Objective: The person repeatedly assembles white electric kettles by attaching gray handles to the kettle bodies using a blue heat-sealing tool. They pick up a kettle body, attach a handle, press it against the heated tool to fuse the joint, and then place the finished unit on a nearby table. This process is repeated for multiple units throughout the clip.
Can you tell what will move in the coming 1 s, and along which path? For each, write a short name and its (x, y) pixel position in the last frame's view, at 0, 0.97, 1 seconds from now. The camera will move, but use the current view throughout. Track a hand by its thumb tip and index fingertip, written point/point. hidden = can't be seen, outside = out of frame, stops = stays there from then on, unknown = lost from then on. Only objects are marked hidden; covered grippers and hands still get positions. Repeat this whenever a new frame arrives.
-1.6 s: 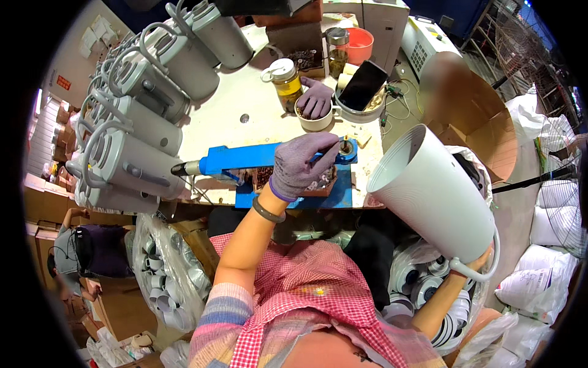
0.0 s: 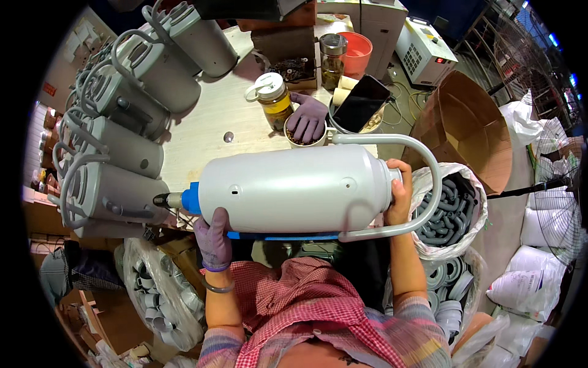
left hand: (217, 210)/(222, 203) (207, 212)/(208, 199) (209, 212)/(210, 199)
right hand: (395, 181)/(389, 165) (446, 198)/(449, 188) (452, 200)/(457, 190)

